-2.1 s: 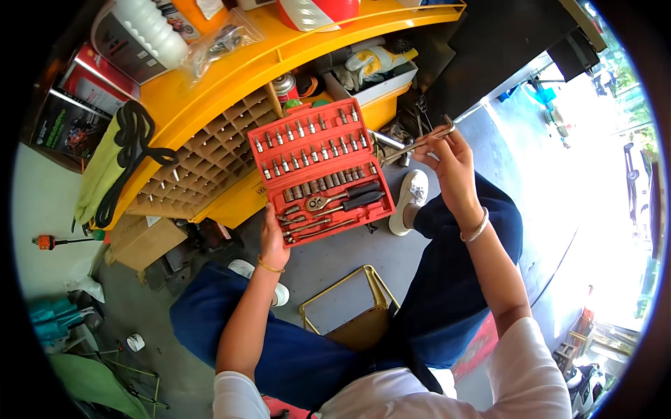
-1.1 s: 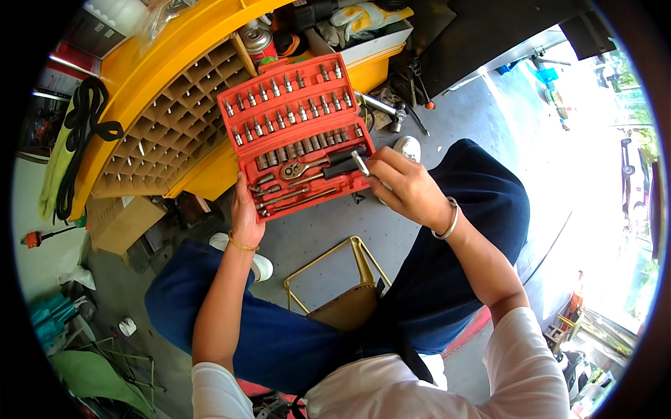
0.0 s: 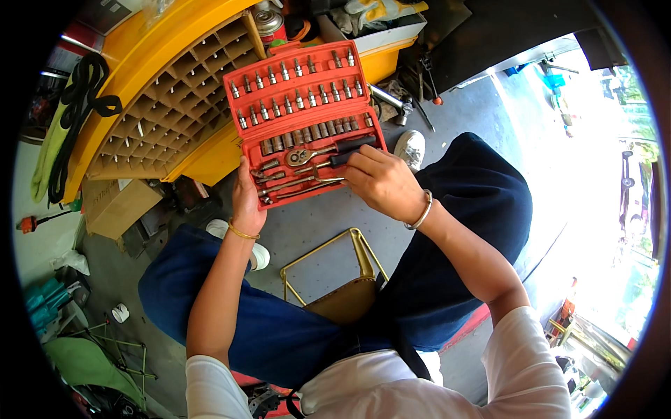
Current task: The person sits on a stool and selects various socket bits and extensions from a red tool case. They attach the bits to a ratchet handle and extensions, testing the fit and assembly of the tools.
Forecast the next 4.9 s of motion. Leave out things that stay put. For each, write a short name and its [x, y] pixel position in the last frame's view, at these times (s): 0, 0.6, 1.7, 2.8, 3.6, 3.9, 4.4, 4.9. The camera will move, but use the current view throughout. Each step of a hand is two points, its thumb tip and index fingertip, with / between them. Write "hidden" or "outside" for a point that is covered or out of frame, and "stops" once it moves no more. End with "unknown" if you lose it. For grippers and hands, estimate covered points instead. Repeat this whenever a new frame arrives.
L-shaped metal wrench: [331, 180] [420, 98] [347, 188] [339, 175] outside hidden [125, 36] [137, 41]
right hand: [355, 183]/[353, 177] [417, 105]/[414, 103] [387, 179]/[391, 164] [365, 157]/[375, 157] [378, 14]/outside unknown

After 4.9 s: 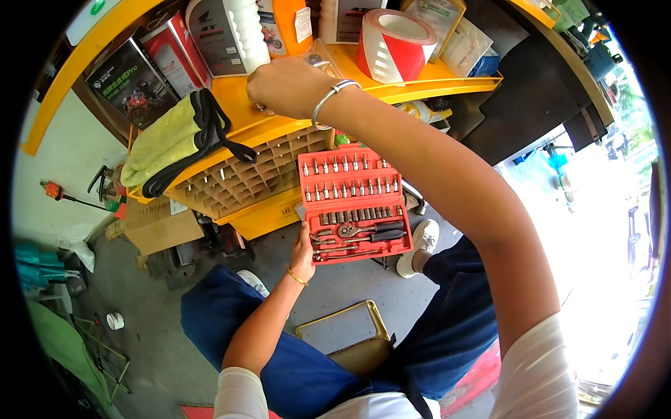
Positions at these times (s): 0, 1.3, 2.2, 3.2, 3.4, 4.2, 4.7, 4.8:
red socket tool case: [353, 205] [355, 205] hidden [357, 216] [356, 223] [353, 232] [357, 225] [357, 224]
L-shaped metal wrench: [259, 107] [296, 96] stops
right hand: [266, 101]/[269, 98] [404, 160]/[412, 169] [361, 166]/[364, 161] [411, 162]/[403, 164] [420, 168]/[410, 169] [430, 175]/[416, 170] [428, 169]/[415, 168] [426, 171]/[413, 169]

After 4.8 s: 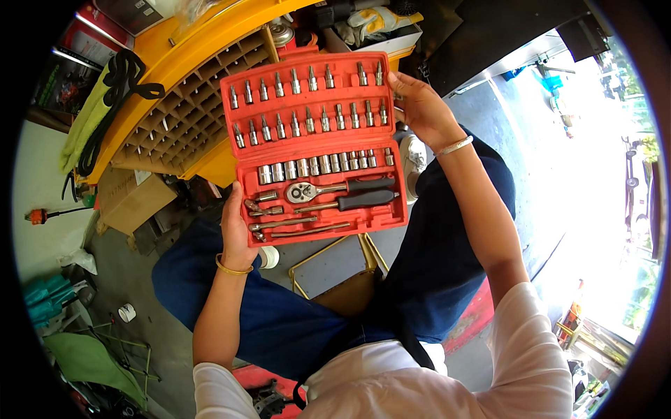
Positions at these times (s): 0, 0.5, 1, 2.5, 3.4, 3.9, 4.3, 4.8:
red socket tool case: [316, 147] [327, 182] [335, 203] [274, 219] [264, 210] [265, 209] [267, 206] [258, 209]
left hand: [234, 186]/[254, 174] [266, 208]/[285, 206] [278, 221]/[295, 220] [245, 245]/[259, 244] [248, 239]/[256, 241] [252, 238]/[256, 237] [257, 233]/[259, 230] [250, 237]/[251, 237]
right hand: [393, 75]/[378, 76] [388, 133]/[376, 132] [390, 166]/[381, 165] [302, 171]/[302, 171] [286, 170]/[286, 169] [286, 170]/[286, 169] [290, 169]/[291, 166] [282, 177]/[278, 170]

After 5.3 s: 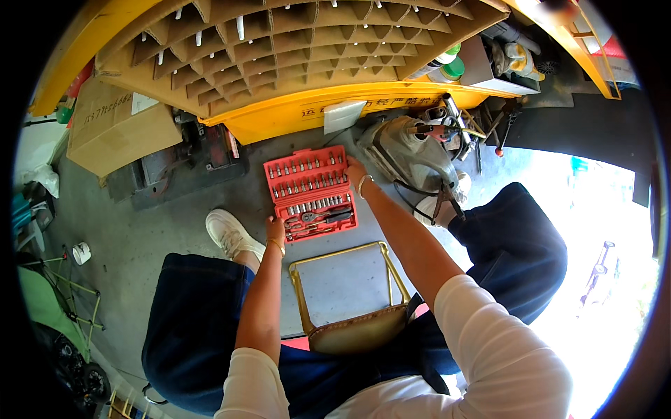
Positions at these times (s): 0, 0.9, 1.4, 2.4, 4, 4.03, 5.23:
chrome bit socket: [317, 161] hidden hidden hidden [358, 286] [357, 288] [300, 363]
left hand: [281, 217]/[279, 213] [287, 216]/[283, 209] [294, 219]/[282, 211] [293, 221]/[282, 209] [392, 375]/[413, 341] [394, 377]/[413, 341] outside/[375, 412]
right hand: [344, 171]/[337, 159] [311, 159]/[319, 156] [314, 156]/[319, 156] [314, 164]/[317, 161] [419, 265]/[395, 268] [415, 264]/[395, 270] [549, 246]/[420, 382]

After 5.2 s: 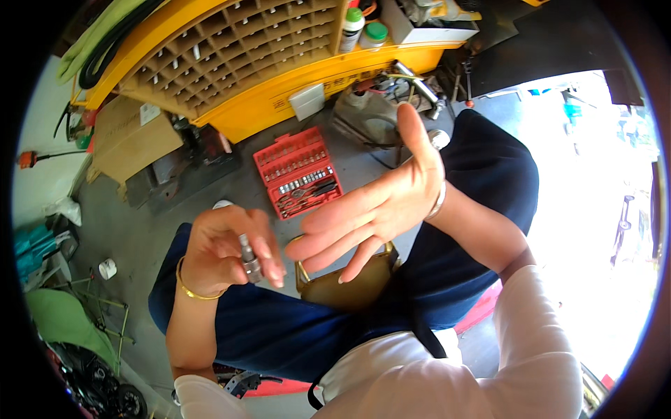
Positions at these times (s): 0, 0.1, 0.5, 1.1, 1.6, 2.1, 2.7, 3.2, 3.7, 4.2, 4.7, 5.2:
chrome bit socket: [250, 260] [248, 259] [244, 159] [206, 202] [205, 202] [215, 191] [228, 177] [237, 141] [263, 151] [271, 170] [266, 180] [254, 164]
black-handled socket driver: [317, 192] [317, 192] [317, 192] hidden hidden hidden [299, 187] [319, 195] [333, 194] [333, 210] [330, 213] [326, 206]
left hand: [233, 282]/[262, 251] [233, 280]/[259, 251] [234, 171]/[246, 154] [196, 204]/[203, 198] [194, 205]/[202, 198] unknown
right hand: [411, 99]/[302, 226] [422, 99]/[307, 235] [318, 150]/[307, 163] [332, 198]/[327, 191] [319, 198]/[315, 194] [319, 198]/[315, 193] [303, 187]/[302, 166] [325, 191]/[304, 169] [349, 205]/[320, 177] [348, 220]/[319, 190] [344, 219]/[315, 192] [340, 215]/[314, 187]

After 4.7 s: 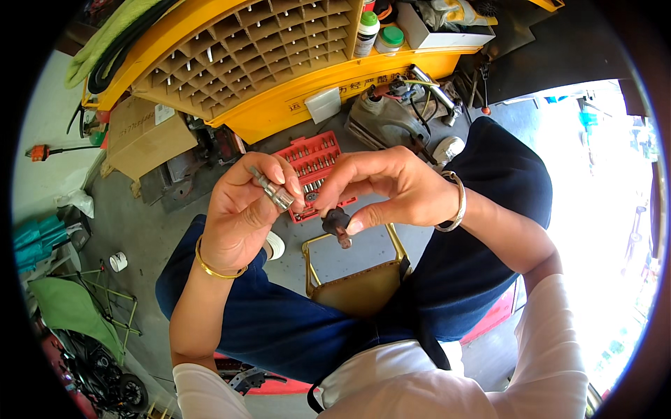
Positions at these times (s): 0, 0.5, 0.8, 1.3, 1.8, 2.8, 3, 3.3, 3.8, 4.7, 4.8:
chrome bit socket: [273, 190] [261, 172] [259, 166] [268, 164] [263, 153] [265, 157] [267, 157] [260, 154] [251, 156] [255, 175] [251, 173]
black-handled socket driver: [338, 224] [334, 216] [335, 218] [338, 224] [342, 215] [345, 208] [345, 208] [341, 200] [348, 182] stops
left hand: [266, 208]/[276, 175] [241, 180]/[265, 159] [237, 168]/[260, 157] [250, 164]/[267, 154] [252, 157]/[258, 141] [260, 160]/[265, 149] [261, 161]/[267, 151] [252, 159]/[258, 148] [248, 163]/[255, 144] [266, 183]/[263, 164] [262, 181]/[257, 162]
right hand: [352, 231]/[323, 203] [347, 227]/[323, 197] [346, 228]/[321, 198] [343, 226]/[315, 198] [342, 209]/[321, 186] [335, 207]/[330, 170] [339, 206]/[331, 171] [339, 195]/[329, 171] [350, 161]/[324, 172] [346, 177]/[332, 167] [345, 180]/[333, 162]

